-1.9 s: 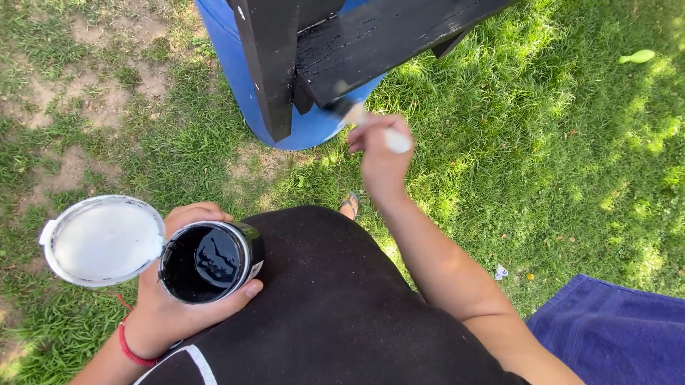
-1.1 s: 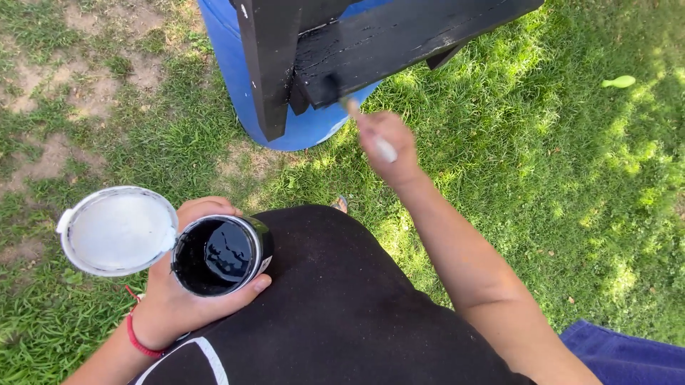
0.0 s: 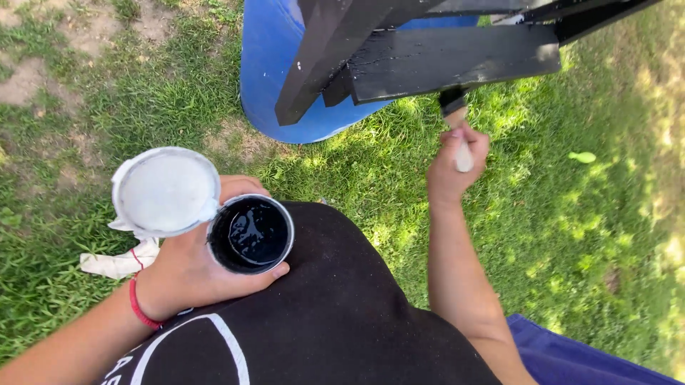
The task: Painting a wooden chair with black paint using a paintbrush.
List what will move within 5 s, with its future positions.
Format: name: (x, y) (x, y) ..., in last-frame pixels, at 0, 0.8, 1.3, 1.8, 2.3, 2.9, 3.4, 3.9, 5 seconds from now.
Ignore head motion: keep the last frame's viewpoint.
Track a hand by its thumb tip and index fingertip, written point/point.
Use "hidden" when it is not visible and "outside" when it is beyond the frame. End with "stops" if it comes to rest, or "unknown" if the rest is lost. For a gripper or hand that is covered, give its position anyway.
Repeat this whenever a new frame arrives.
black paint jar with white hinged lid: (249, 233) (250, 148) (264, 140) (285, 146) (297, 159) (263, 127) (178, 51) outside outside
paintbrush with pale wooden handle: (458, 124) (469, 212) (440, 210) (415, 152) (377, 186) (397, 143) (375, 211) (340, 158) (323, 115)
left hand: (284, 268)/(265, 199) (238, 130)/(236, 102) (264, 123)/(268, 93) (291, 134)/(294, 100) (291, 137)/(293, 108) (270, 143)/(244, 71) (207, 95)/(195, 19) (187, 5)/outside outside
right hand: (455, 131)/(455, 135) (482, 260)/(519, 210) (466, 241)/(462, 201) (452, 146)/(429, 140) (367, 208)/(377, 171) (453, 154)/(422, 150) (350, 259)/(366, 238) (321, 201)/(331, 169) (304, 132)/(318, 122)

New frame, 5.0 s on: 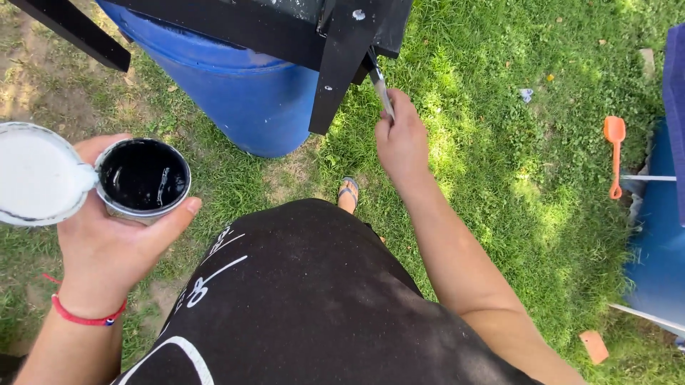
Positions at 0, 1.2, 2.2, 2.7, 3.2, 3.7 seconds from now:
black paint jar with white hinged lid: (143, 180) (119, 181) (118, 172) (109, 175) (117, 177) (146, 157)
paintbrush with pale wooden handle: (382, 90) (372, 106) (386, 100) (388, 81) (403, 88) (461, 80)
left hand: (191, 195)/(133, 150) (174, 196)/(105, 144) (173, 191)/(105, 137) (164, 192)/(98, 143) (173, 196)/(105, 141) (206, 177)/(132, 127)
right hand: (387, 116)/(384, 98) (381, 133)/(376, 120) (385, 126)/(380, 112) (395, 110)/(392, 88) (406, 110)/(396, 104) (461, 116)/(459, 99)

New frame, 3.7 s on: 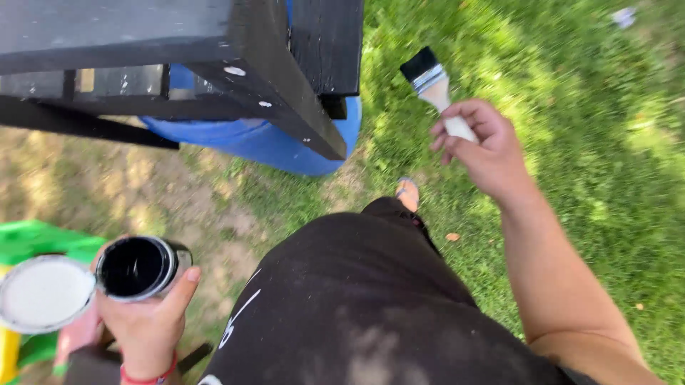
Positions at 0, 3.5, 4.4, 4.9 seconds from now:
black paint jar with white hinged lid: (141, 268) (306, 254) (588, 143) (551, 185)
paintbrush with pale wooden handle: (439, 96) outside (512, 111) (473, 155)
left hand: (195, 268)/(129, 246) (350, 248)/(286, 229) outside unknown
right hand: (451, 136)/(443, 119) outside (601, 121)/(561, 118) (569, 153)/(542, 159)

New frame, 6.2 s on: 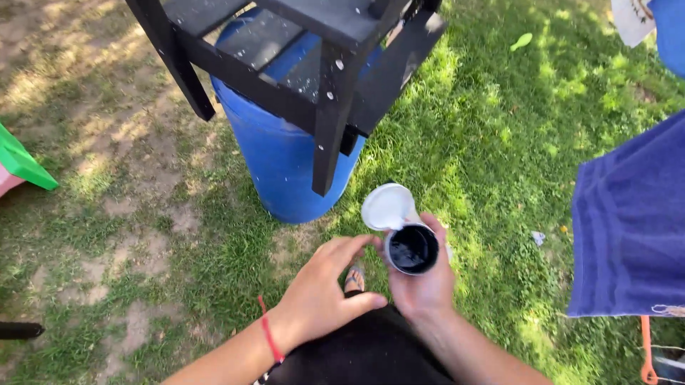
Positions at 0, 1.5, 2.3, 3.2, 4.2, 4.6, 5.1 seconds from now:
black paint jar with white hinged lid: (412, 248) (409, 200) (380, 192) (396, 204) (391, 166) (407, 138) (400, 146)
paintbrush with pale wooden handle: hidden (446, 132) (392, 88) (372, 94) (456, 61) (453, 90) (441, 71)
left hand: (384, 302)/(376, 236) (431, 191)/(386, 190) (398, 189)/(359, 188) (411, 196)/(377, 203) (395, 167)/(371, 157) (406, 139)/(387, 135) (411, 143)/(377, 142)
right hand: (433, 229)/(425, 218) (458, 137)/(447, 133) (402, 85)/(387, 87) (377, 87)/(363, 94) (467, 62)/(454, 54) (463, 99)/(452, 84) (450, 63)/(438, 67)

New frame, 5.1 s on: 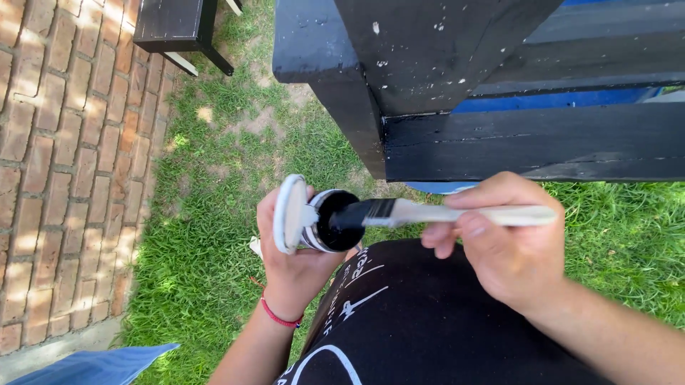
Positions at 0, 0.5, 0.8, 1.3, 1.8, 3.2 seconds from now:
black paint jar with white hinged lid: (331, 221) (303, 219) (297, 224) (303, 225) (306, 224) (296, 229)
paintbrush with pale wooden handle: (439, 214) (448, 141) (420, 143) (422, 136) (413, 133) (442, 154)
left hand: (357, 233)/(304, 189) (335, 233)/(288, 195) (328, 236)/(282, 198) (333, 239)/(286, 200) (335, 239)/(291, 201) (324, 243)/(281, 206)
right hand: (460, 221)/(450, 204) (464, 142)/(457, 139) (428, 144)/(417, 136) (430, 138)/(414, 132) (420, 131)/(404, 131) (446, 161)/(433, 143)

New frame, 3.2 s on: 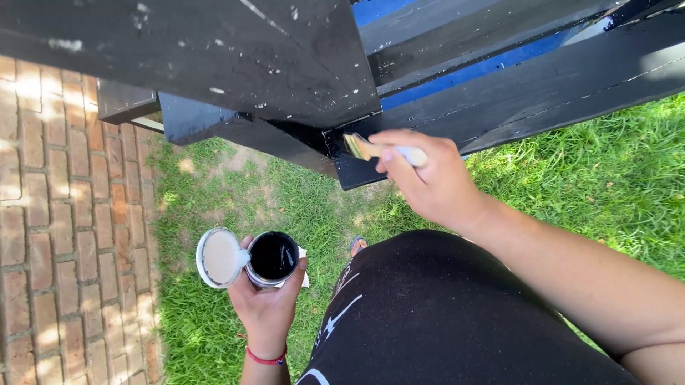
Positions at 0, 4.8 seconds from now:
paintbrush with pale wooden handle: (377, 151) outside
right hand: (381, 157)/(367, 142) outside

